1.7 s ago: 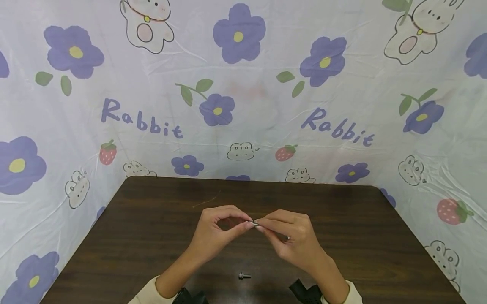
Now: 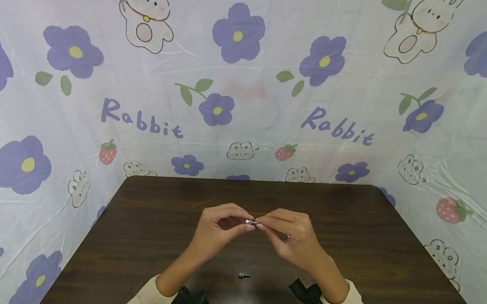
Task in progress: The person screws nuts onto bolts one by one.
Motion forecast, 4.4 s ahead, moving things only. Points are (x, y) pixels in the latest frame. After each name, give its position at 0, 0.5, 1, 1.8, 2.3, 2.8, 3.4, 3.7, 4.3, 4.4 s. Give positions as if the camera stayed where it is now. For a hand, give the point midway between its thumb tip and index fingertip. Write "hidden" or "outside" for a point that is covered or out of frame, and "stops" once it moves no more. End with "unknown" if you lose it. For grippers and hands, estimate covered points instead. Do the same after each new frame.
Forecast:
silver socket-head bolt: (253, 222) (254, 223) (252, 222) (252, 223) (251, 223) (251, 229) (247, 238) (246, 245) (243, 255) (243, 258)
silver hex nut: (249, 221) (249, 221) (249, 222) (248, 223) (248, 222) (249, 229) (245, 238) (244, 245) (242, 255) (242, 258)
left hand: (255, 216) (253, 217) (255, 214) (254, 216) (252, 214) (252, 221) (249, 230) (248, 236) (245, 245) (245, 248)
right hand: (260, 218) (259, 219) (260, 218) (259, 219) (258, 218) (258, 223) (254, 232) (253, 237) (251, 246) (250, 248)

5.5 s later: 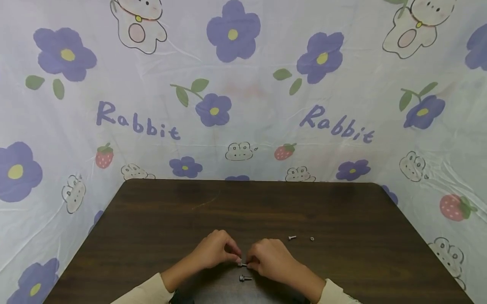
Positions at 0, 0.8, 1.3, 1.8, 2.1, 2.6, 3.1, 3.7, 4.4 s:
small thin silver bolt: (292, 237) (292, 237) (292, 237) (292, 237) (292, 237) (291, 236) (292, 236) (292, 232) (285, 220)
left hand: (246, 249) (269, 227) (279, 228) (286, 229) (286, 230) (289, 232) (289, 231) (290, 226) (284, 215)
right hand: (251, 254) (278, 232) (296, 230) (307, 231) (310, 232) stops

